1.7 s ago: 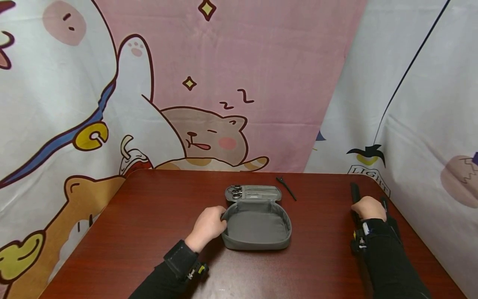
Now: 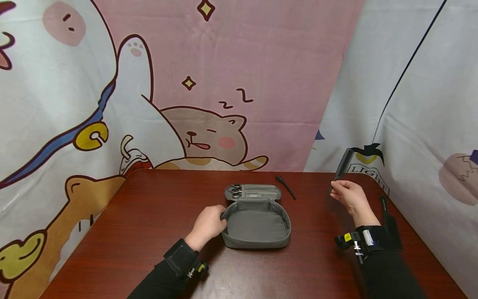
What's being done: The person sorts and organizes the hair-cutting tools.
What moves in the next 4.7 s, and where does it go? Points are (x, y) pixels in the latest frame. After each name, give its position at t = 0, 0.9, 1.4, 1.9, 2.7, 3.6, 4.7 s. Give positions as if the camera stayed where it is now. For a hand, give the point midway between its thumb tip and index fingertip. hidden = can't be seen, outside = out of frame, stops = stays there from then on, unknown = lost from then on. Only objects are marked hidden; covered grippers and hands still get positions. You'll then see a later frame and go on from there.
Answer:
thin black tail comb: (341, 169) (319, 164) (299, 165) (283, 171) (272, 177) (269, 178) (262, 183)
left hand: (228, 220) (237, 200) (255, 195) (263, 197) (267, 202) (264, 201) (254, 204)
right hand: (335, 184) (313, 179) (293, 183) (277, 189) (268, 196) (267, 196) (286, 198)

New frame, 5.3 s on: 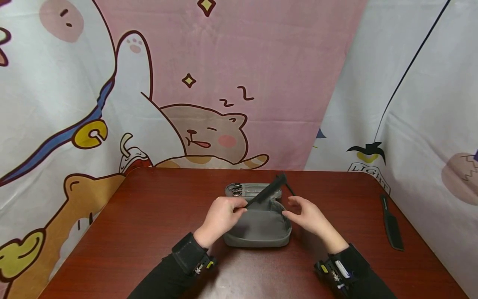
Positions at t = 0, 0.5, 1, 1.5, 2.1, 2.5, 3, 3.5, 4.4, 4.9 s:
thin black tail comb: (262, 195) (264, 204) (263, 212) (262, 218) (262, 223) (261, 226) (260, 230) stops
left hand: (250, 210) (248, 215) (246, 220) (243, 225) (240, 228) (240, 229) (239, 228) (240, 228) (241, 227) (242, 231)
right hand: (289, 206) (289, 213) (290, 217) stops

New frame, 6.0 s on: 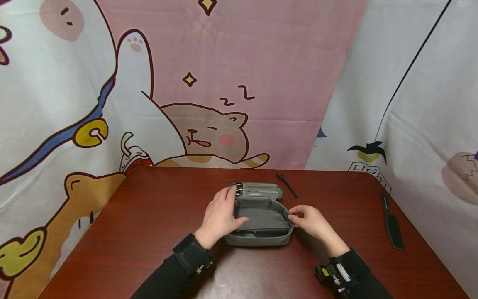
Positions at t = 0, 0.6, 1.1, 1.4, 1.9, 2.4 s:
left hand: (243, 203) (234, 208) (231, 214) stops
right hand: (291, 217) (292, 218) (292, 218) (292, 218) (295, 209) (316, 201)

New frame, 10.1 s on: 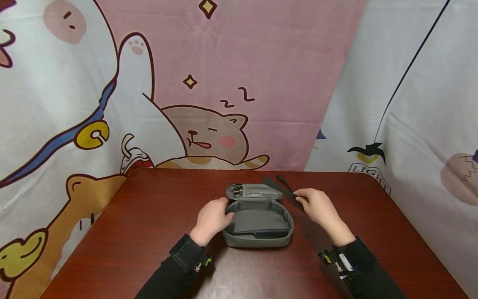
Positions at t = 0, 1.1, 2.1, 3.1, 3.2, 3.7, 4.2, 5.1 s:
wide black comb with handle: (291, 197) (270, 207) (263, 218) (260, 220) (260, 220) (258, 219) stops
left hand: (233, 211) (257, 203) (258, 215) (256, 216) (255, 215) (251, 215) (245, 212) (245, 213)
right hand: (299, 199) (278, 209) (271, 216) (267, 217) (268, 215) (280, 205) (290, 201) (291, 214)

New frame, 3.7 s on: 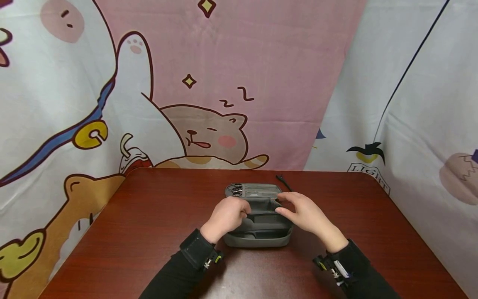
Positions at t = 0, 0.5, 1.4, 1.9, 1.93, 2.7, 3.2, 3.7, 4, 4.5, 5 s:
left hand: (250, 215) (245, 212) (244, 213) (246, 215) (246, 215) (249, 219) (249, 220) (249, 221) stops
right hand: (280, 205) (289, 201) (291, 213) stops

